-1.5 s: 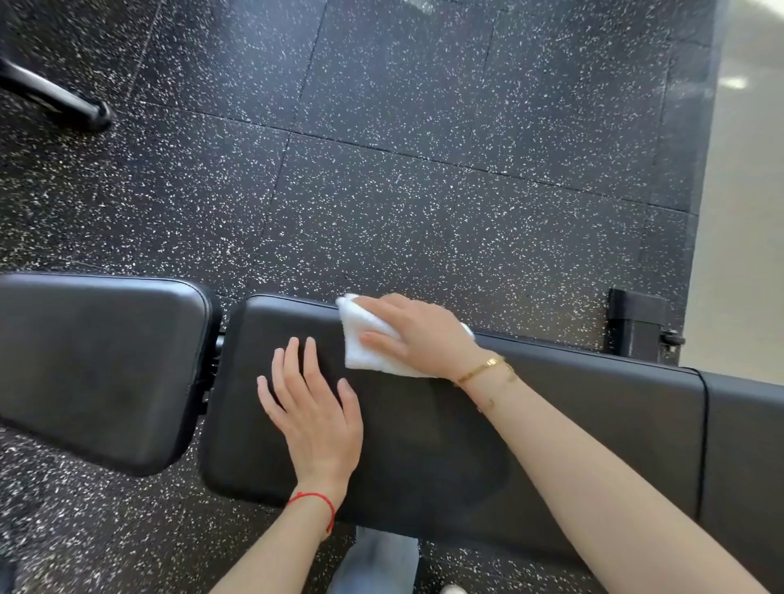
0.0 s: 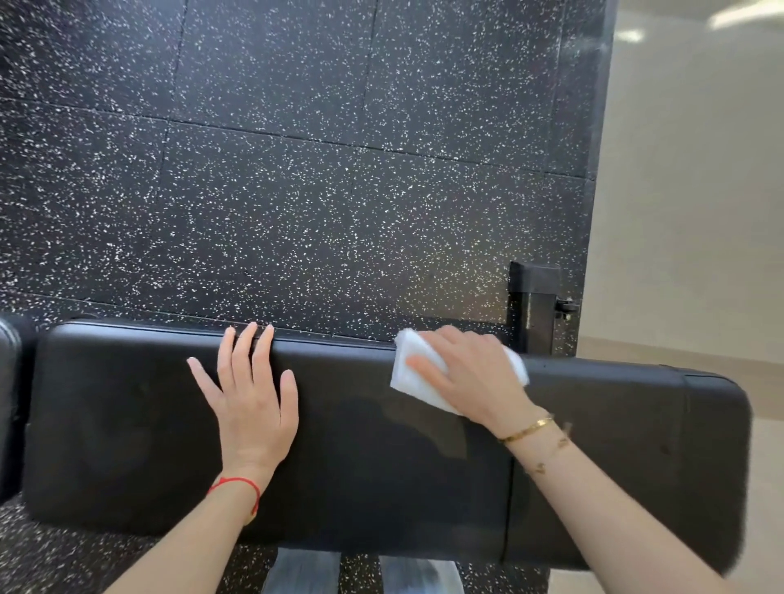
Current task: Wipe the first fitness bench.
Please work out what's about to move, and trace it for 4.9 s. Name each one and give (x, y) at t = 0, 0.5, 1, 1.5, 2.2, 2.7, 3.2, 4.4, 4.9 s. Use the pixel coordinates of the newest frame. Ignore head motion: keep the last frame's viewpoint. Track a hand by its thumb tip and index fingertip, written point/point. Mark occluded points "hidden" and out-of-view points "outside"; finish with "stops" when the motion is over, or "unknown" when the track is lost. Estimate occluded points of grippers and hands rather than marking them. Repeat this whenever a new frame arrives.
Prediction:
white cleaning cloth: (451, 371) (468, 376) (421, 394) (444, 447) (352, 516) (391, 535) (416, 460) (335, 526) (525, 566)
left hand: (279, 370)/(262, 330) (279, 372)/(263, 330) (286, 383)/(289, 341) (287, 440)/(282, 398) (270, 459)/(282, 427) (269, 456)/(283, 426) (269, 453)/(280, 423) (247, 461)/(232, 431) (312, 494)/(302, 458)
right hand: (414, 355)/(418, 338) (434, 382)/(428, 341) (379, 401)/(379, 348) (400, 449)/(400, 403) (313, 542)/(317, 496) (342, 547)/(358, 502) (369, 464)/(375, 420) (292, 551)/(290, 500) (488, 570)/(515, 516)

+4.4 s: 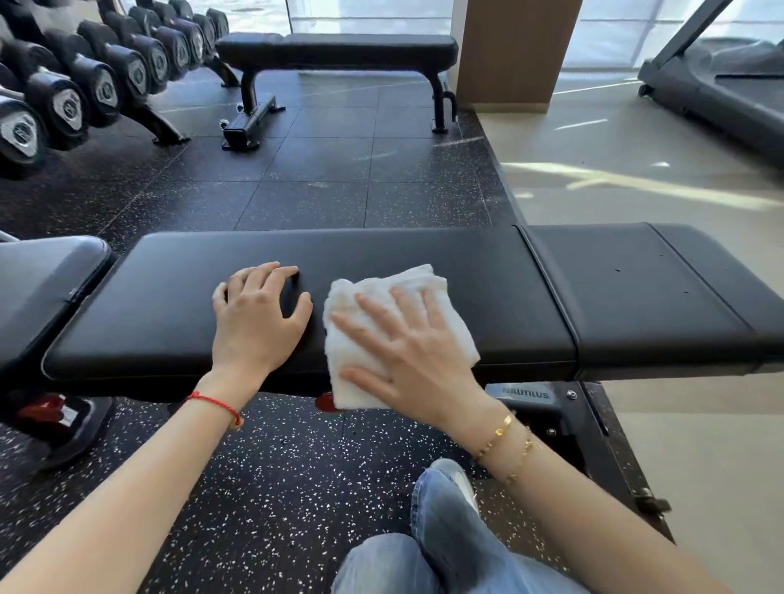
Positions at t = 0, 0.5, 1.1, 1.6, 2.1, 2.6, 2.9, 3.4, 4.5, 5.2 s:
white cleaning cloth: (394, 334) (599, 332) (601, 294) (567, 274) (570, 258) (614, 270) (689, 321) (724, 323) (537, 236) (507, 234)
left hand: (302, 294)/(291, 270) (367, 307)/(356, 280) (511, 285)/(490, 257) (507, 292)/(487, 260) (503, 294)/(485, 261) (505, 292)/(486, 260) (525, 284)/(503, 252) (540, 289)/(517, 262) (452, 248)/(430, 230) (451, 258)/(424, 240)
right hand: (349, 369)/(345, 314) (562, 331)/(566, 301) (571, 285)/(563, 255) (540, 277)/(522, 251) (545, 258)/(533, 226) (587, 268)/(573, 239) (667, 317)/(631, 284) (695, 320)/(661, 284) (509, 224)/(493, 231) (479, 225)/(457, 231)

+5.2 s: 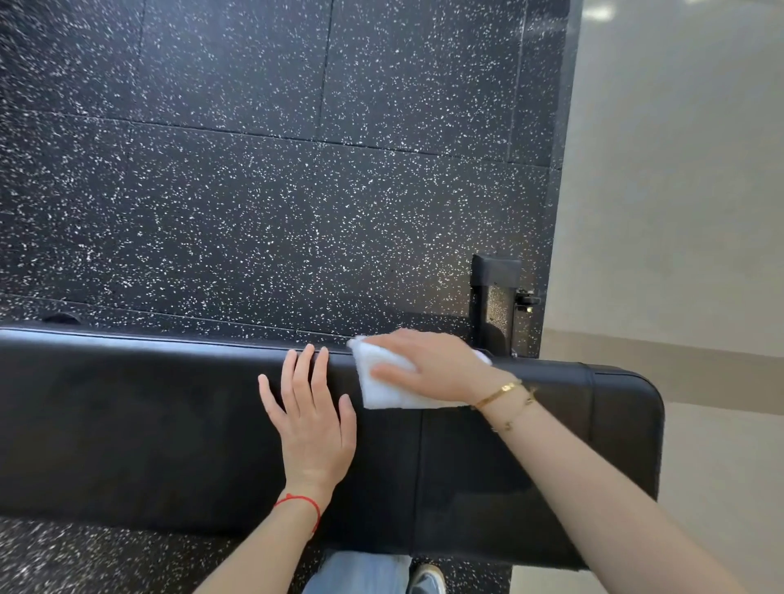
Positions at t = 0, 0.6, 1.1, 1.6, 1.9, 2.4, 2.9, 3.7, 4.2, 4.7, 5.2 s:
white cleaning cloth: (412, 374) (449, 380) (532, 389) (610, 411) (552, 423) (555, 481) (559, 566) (529, 553) (550, 558) (600, 537) (611, 528)
left hand: (337, 395)/(315, 351) (347, 393)/(331, 349) (395, 399)/(392, 354) (408, 434)/(412, 391) (399, 444)/(401, 401) (396, 442)/(401, 401) (376, 488)/(378, 460) (370, 496)/(378, 470) (367, 497)/(376, 472) (418, 504)/(413, 468) (533, 510)/(539, 469)
right hand: (376, 365)/(360, 340) (416, 371)/(403, 342) (499, 381)/(490, 356) (580, 404)/(579, 366) (506, 432)/(502, 382) (507, 490)/(518, 435) (512, 575)/(523, 532) (474, 555)/(498, 528) (504, 554)/(535, 530) (582, 540)/(607, 504) (613, 535)/(655, 510)

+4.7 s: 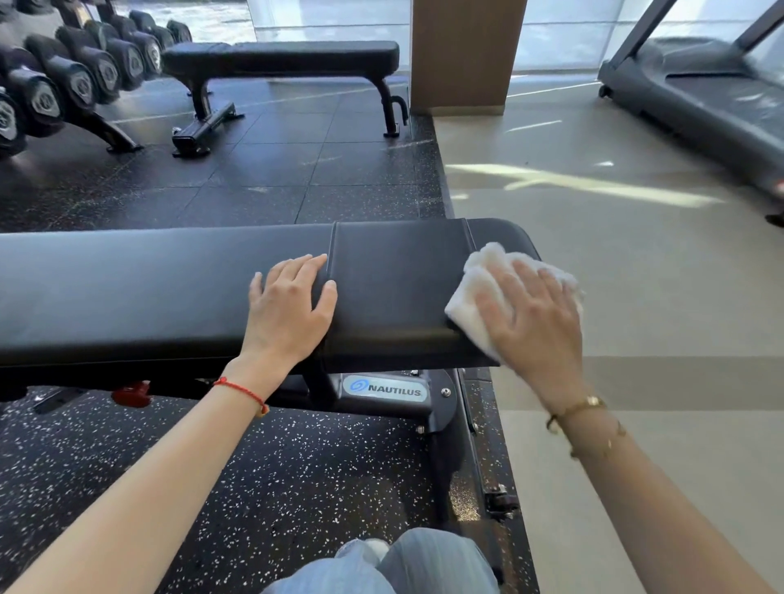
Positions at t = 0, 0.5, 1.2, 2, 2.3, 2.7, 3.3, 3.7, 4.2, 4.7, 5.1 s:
white cleaning cloth: (512, 303) (524, 304) (523, 265) (510, 250) (519, 295) (463, 267) (390, 290) (400, 251) (457, 259) (357, 245) (348, 310)
left hand: (326, 281)/(321, 254) (434, 272)/(428, 241) (460, 276)/(454, 247) (461, 275)/(453, 246) (417, 275)/(414, 253) (318, 286)/(318, 259) (285, 289)/(290, 265) (285, 291)/(290, 266) (285, 290)/(289, 266) (259, 292)/(256, 269) (241, 300)/(243, 277)
right hand: (488, 290)/(499, 264) (519, 291)/(540, 260) (518, 252)/(525, 233) (503, 247)/(522, 220) (498, 294)/(503, 255) (430, 265)/(422, 237) (357, 295)/(341, 267) (368, 247)/(363, 224) (427, 255)/(420, 229) (324, 242)/(319, 221) (307, 340)/(297, 292)

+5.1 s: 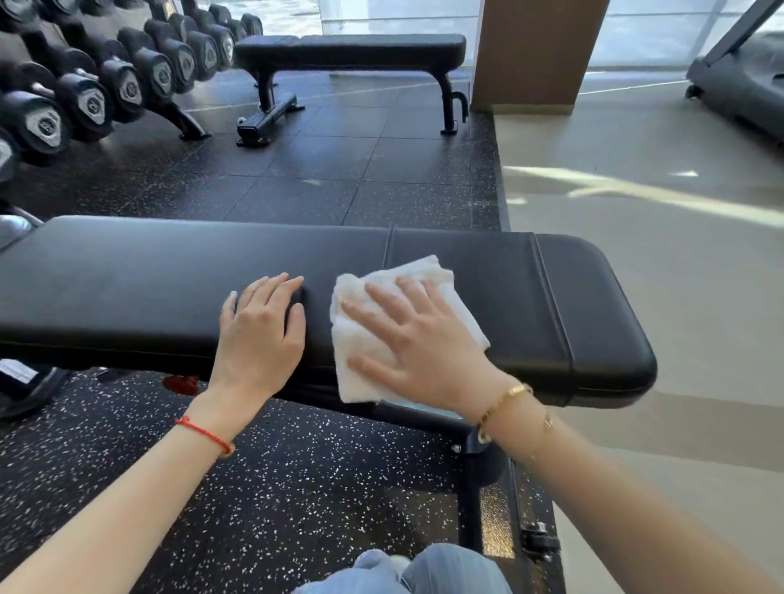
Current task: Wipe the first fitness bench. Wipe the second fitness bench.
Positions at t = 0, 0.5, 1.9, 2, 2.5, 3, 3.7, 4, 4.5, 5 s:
white cleaning cloth: (402, 327) (582, 367) (572, 70) outside hidden hidden outside outside outside outside
left hand: (293, 305)/(297, 280) (359, 326)/(359, 295) (278, 9)/(292, 51) outside unknown
right hand: (356, 355)/(350, 302) (531, 401)/(548, 337) (529, 64)/(499, 42) outside unknown

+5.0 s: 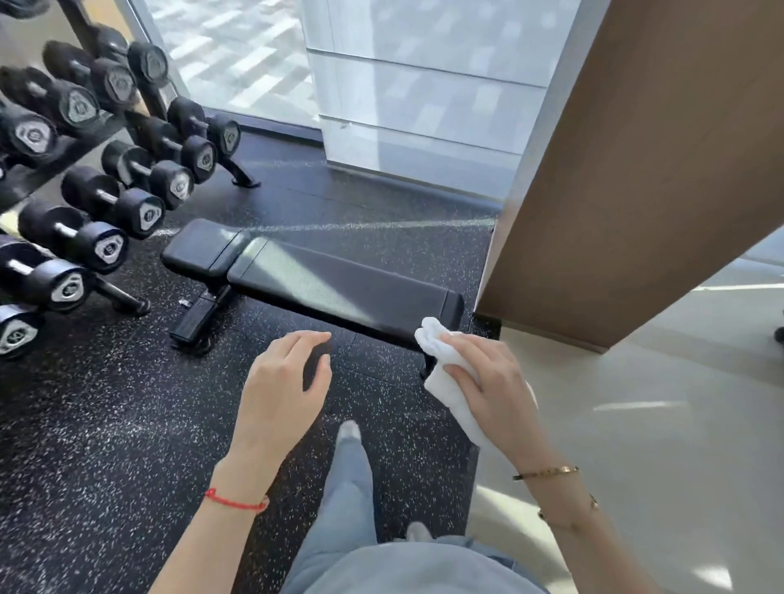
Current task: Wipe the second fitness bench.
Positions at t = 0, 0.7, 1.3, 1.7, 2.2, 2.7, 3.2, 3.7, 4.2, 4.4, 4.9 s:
white cleaning cloth: (467, 378) (416, 241) (415, 284) (408, 307) (395, 310) (401, 314) (404, 306) (402, 285) (398, 283) (415, 287) (416, 287)
left hand: (323, 361)/(326, 339) (332, 209)/(339, 197) (366, 271)/(371, 265) (367, 296)/(371, 286) (361, 295)/(365, 284) (362, 296)/(365, 284) (362, 296)/(365, 284) (363, 295)/(364, 286) (372, 273)/(374, 270) stops
right hand: (452, 366)/(443, 337) (408, 233)/(407, 216) (409, 277)/(407, 268) (398, 303)/(399, 293) (383, 310)/(384, 297) (388, 314)/(391, 301) (390, 305)/(394, 292) (391, 279)/(397, 274) (387, 277)/(390, 275) (404, 282)/(406, 279) (404, 282)/(405, 280)

